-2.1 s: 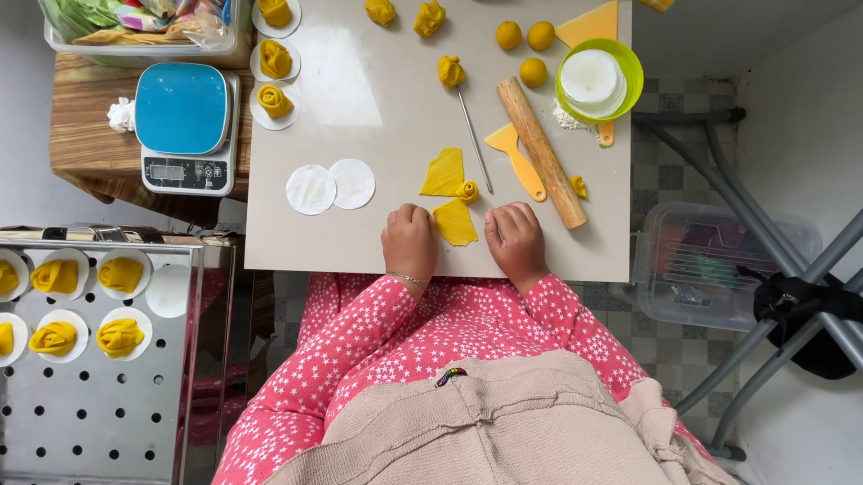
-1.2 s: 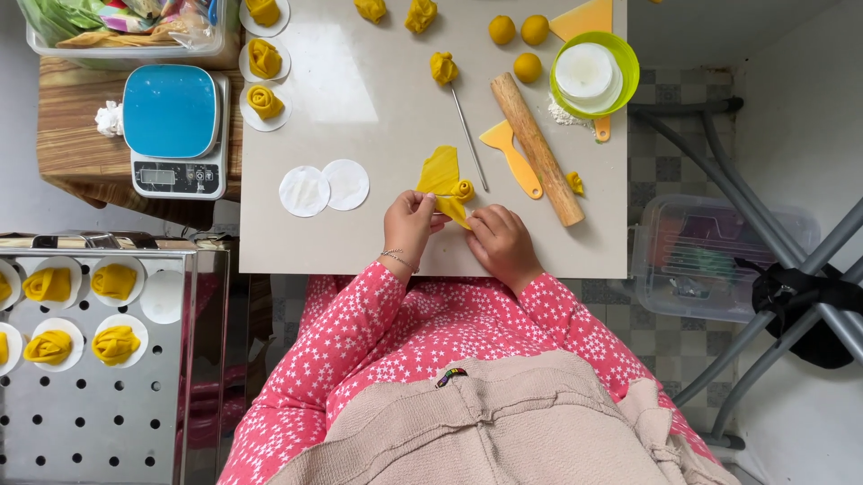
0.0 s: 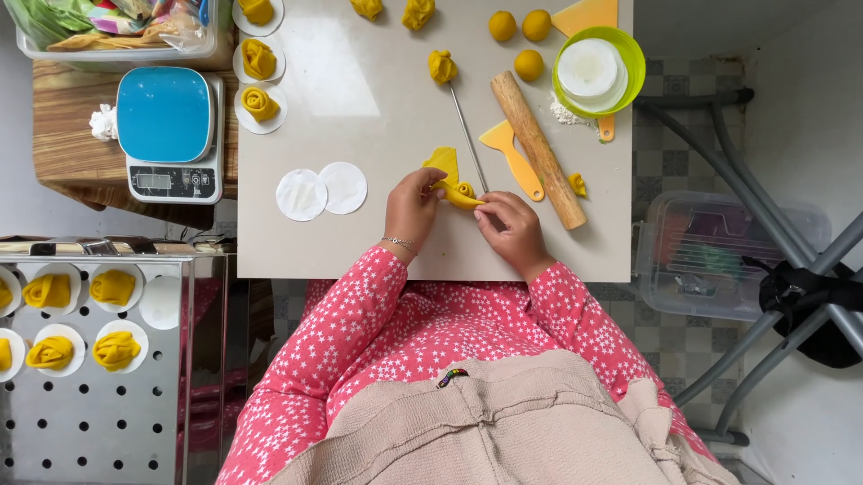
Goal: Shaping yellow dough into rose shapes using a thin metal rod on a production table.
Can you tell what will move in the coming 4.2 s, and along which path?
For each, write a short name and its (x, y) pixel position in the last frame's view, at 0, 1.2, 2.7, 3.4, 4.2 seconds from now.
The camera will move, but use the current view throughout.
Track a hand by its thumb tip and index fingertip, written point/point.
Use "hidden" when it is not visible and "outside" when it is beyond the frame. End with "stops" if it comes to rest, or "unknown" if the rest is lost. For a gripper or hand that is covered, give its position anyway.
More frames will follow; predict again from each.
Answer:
left hand: (439, 191)/(441, 173) (449, 181)/(455, 168) (455, 198)/(460, 168) (454, 194)/(454, 176) (456, 199)/(460, 173)
right hand: (477, 212)/(478, 208) (478, 189)/(480, 185) (468, 198)/(475, 171) (466, 198)/(473, 185) (462, 204)/(477, 164)

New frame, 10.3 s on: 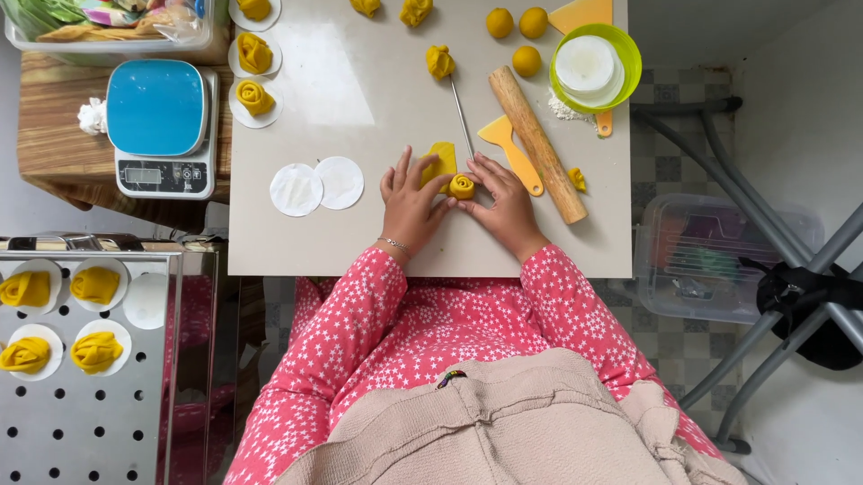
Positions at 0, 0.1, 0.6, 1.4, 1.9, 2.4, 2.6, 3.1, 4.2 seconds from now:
thin metal rod: (465, 127) (465, 127) (465, 127) (465, 127) (465, 127) (465, 127) (465, 127) (465, 127) (465, 150)
right hand: (457, 207)/(468, 161) (455, 209)/(467, 162) (455, 206)/(465, 163) (462, 201)/(465, 170) (459, 203)/(464, 169) (468, 191)/(470, 170) (460, 201)/(467, 171) (459, 200)/(466, 167) (487, 173)/(491, 174)

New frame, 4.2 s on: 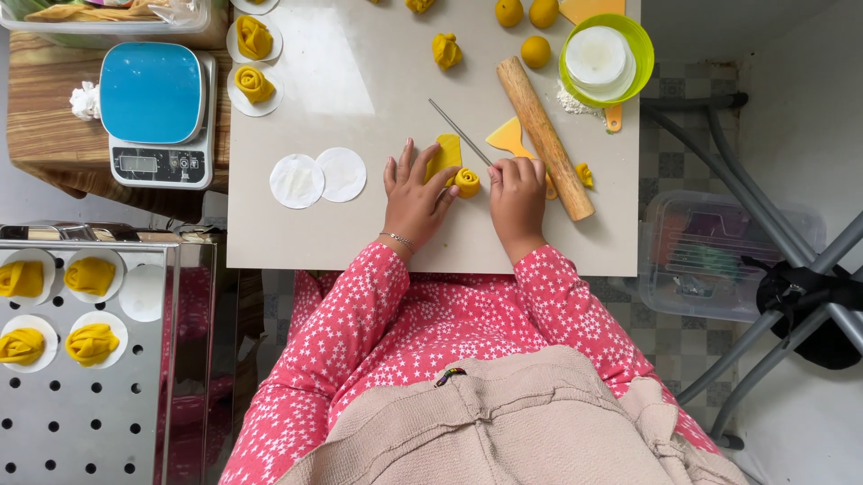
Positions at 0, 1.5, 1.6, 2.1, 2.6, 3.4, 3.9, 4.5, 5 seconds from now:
thin metal rod: (471, 143) (470, 154) (469, 153) (472, 156) (477, 142) (520, 154) (562, 142) (517, 104) (500, 105)
left hand: (455, 187)/(459, 172) (455, 187)/(458, 172) (455, 188)/(458, 173) (455, 188)/(458, 173) (455, 187)/(457, 172) (458, 189)/(458, 171) (476, 194)/(460, 167) (474, 190)/(460, 167) (471, 188)/(463, 166)
right hand: (493, 168)/(497, 168) (489, 169)/(501, 173) (488, 169)/(500, 173) (497, 170)/(506, 174) (493, 166)/(503, 170) (516, 183)/(513, 166) (568, 148)/(571, 144) (504, 115)/(503, 101) (488, 121)/(488, 117)

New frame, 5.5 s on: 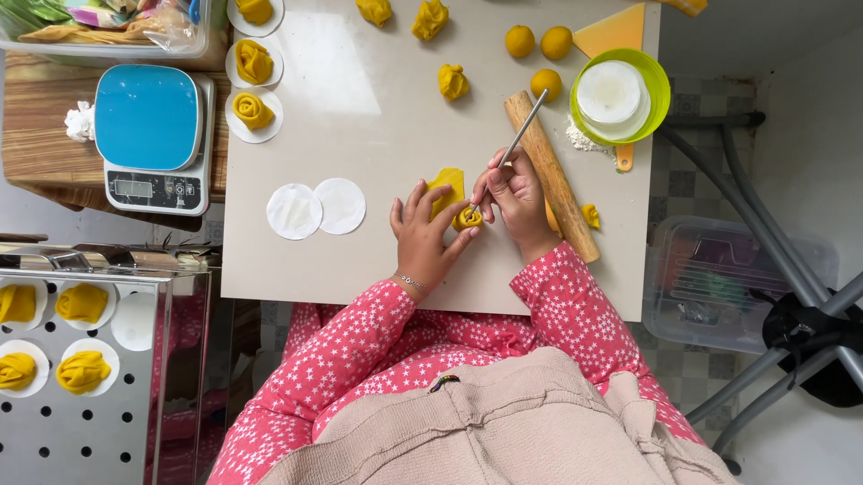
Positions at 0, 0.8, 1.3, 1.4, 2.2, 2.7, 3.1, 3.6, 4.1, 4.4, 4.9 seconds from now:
thin metal rod: (508, 151) (509, 188) (517, 175) (515, 177) (516, 174) (514, 171) (511, 171) (507, 171) (511, 167) (512, 165) (518, 162)
right hand: (495, 169)/(496, 165) (488, 201)/(484, 194) (498, 191)/(487, 191) (496, 192)/(485, 191) (494, 190)/(483, 191) (496, 190)/(484, 191) (493, 190)/(482, 191) (491, 191)/(481, 193) (493, 189)/(482, 190) (496, 185)/(487, 188) (502, 179)/(494, 183)

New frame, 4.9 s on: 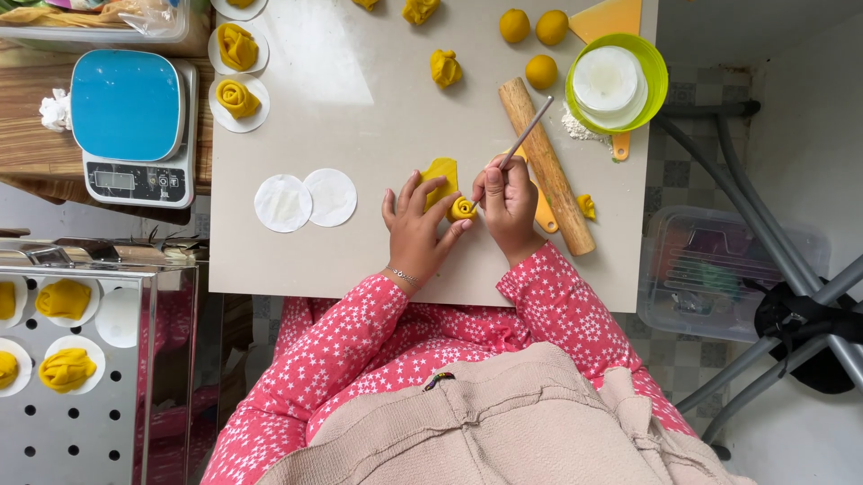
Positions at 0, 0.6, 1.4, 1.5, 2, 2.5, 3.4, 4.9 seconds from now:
right hand: (496, 169)/(488, 173) (490, 171)/(481, 175) (492, 172)/(485, 176) (488, 173)/(481, 176) (488, 167)/(481, 173) (492, 163)/(485, 171) (482, 180)/(475, 182) (490, 168)/(481, 171)

